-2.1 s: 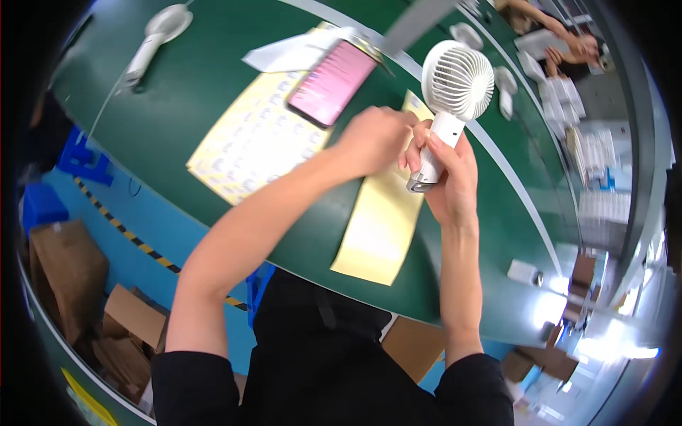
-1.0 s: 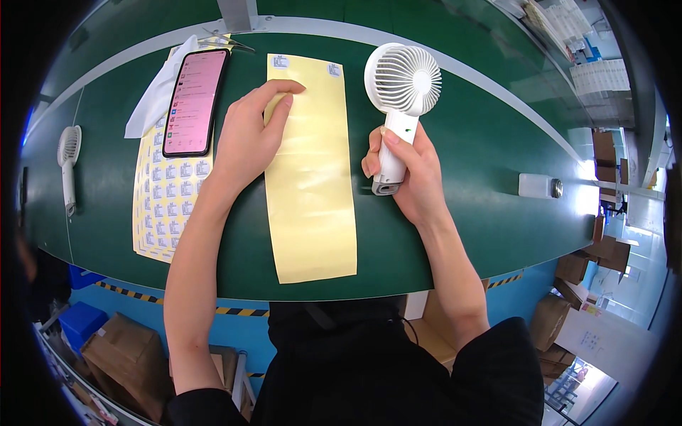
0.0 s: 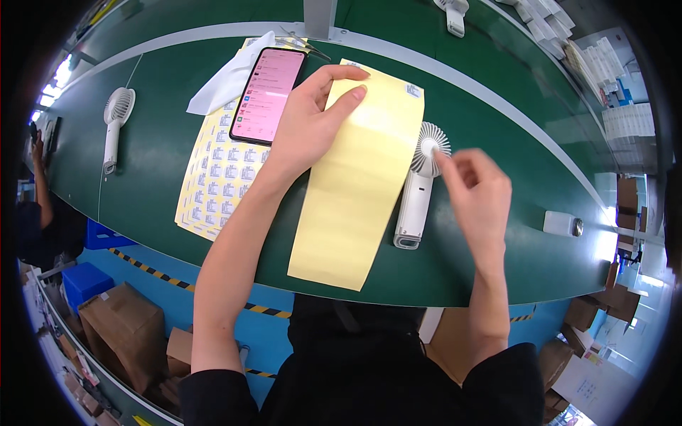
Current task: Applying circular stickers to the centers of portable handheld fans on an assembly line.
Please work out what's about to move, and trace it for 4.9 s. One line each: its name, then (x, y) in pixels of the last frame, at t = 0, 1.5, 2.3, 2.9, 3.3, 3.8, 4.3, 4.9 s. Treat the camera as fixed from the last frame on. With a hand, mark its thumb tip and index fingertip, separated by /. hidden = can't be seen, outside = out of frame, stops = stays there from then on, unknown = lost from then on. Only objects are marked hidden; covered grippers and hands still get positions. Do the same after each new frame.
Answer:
white handheld fan: (420, 181) (420, 181) (420, 181) (420, 181) (420, 181) (418, 181) (426, 172) (416, 43)
yellow sticker backing sheet: (355, 179) (355, 198) (353, 192) (353, 192) (354, 192) (352, 192) (355, 178) (356, 185)
round printed sticker: (413, 91) (406, 121) (431, 147) (431, 147) (430, 147) (428, 144) (429, 139) (395, 21)
round printed sticker: (351, 65) (374, 98) (351, 88) (352, 88) (352, 89) (352, 87) (326, 69) (342, 81)
left hand: (365, 94)/(366, 80) (387, 128)/(396, 122) (365, 113)/(380, 111) (365, 115)/(381, 113) (366, 114)/(381, 113) (366, 114)/(381, 113) (350, 87)/(362, 80) (361, 98)/(371, 93)
right hand: (438, 160)/(453, 168) (441, 126)/(441, 120) (435, 149)/(439, 148) (434, 150)/(437, 149) (433, 151)/(439, 151) (431, 141)/(438, 128) (412, 179)/(441, 185) (408, 37)/(416, 45)

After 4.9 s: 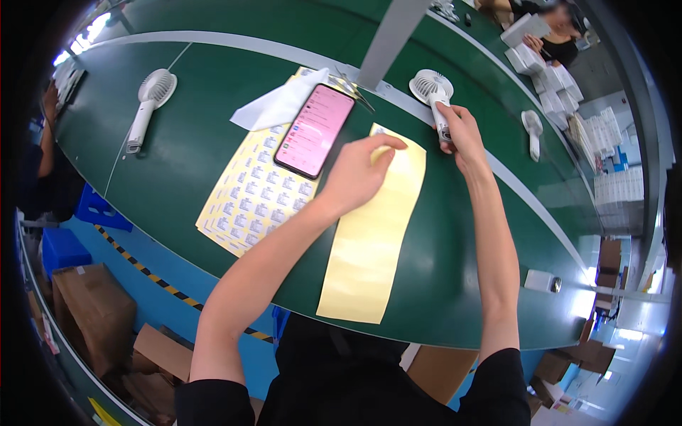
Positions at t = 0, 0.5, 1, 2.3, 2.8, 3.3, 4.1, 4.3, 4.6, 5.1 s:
white handheld fan: (438, 102) (531, 130) stops
white handheld fan: (149, 106) (149, 106) (149, 106) (385, 105) (468, 196) (437, 222) stops
yellow sticker backing sheet: (373, 227) (377, 228) (390, 238) (362, 238) (368, 229) (376, 235) (372, 256) (371, 256) (371, 256) (364, 232)
round printed sticker: (379, 131) (387, 130) hidden hidden (373, 128) (394, 143) (430, 176) (438, 182) (437, 179) (444, 193)
left hand: (393, 151)/(401, 147) (399, 150)/(406, 146) (414, 151)/(417, 144) (389, 145)/(392, 141) (388, 151)/(394, 149) (405, 165)/(414, 139) (427, 211)/(433, 173) (422, 206)/(426, 179) (421, 208)/(431, 184) (393, 168)/(404, 166)
right hand: (439, 101)/(443, 108) (459, 48)/(461, 50) (176, 72)/(183, 68) (384, 135)/(378, 117) (459, 205)/(454, 195) (432, 232)/(440, 230) (437, 183)/(439, 177) (443, 180)/(450, 176) (442, 186)/(447, 180) (448, 194)/(450, 194)

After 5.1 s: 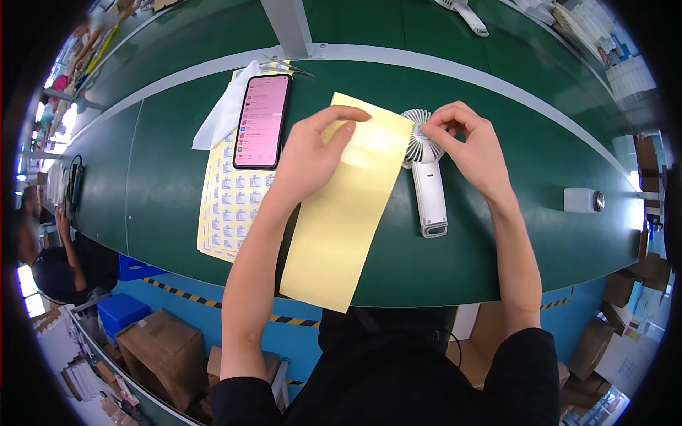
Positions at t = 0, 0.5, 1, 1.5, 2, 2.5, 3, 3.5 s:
white handheld fan: (426, 170) (426, 170) (426, 170) (426, 170) (417, 124) (362, 1) stops
yellow sticker backing sheet: (346, 202) (342, 194) (342, 194) (346, 194) (343, 169) (354, 170) (396, 122) (532, 82)
round printed sticker: (423, 131) (422, 132) (422, 131) (426, 130) (407, 95) hidden hidden hidden
left hand: (351, 126)/(364, 119) (332, 111)/(344, 102) (332, 111)/(344, 103) (335, 111)/(347, 102) (306, 95)/(316, 87) (313, 94)/(324, 84) (314, 92)/(316, 74) (340, 107)/(339, 89)
right hand: (427, 130)/(431, 130) (426, 132)/(432, 132) (426, 132)/(432, 132) (434, 120)/(441, 111) (410, 135)/(437, 134) (374, 75)/(387, 37) (433, 120)/(424, 119) (546, 88)/(541, 86)

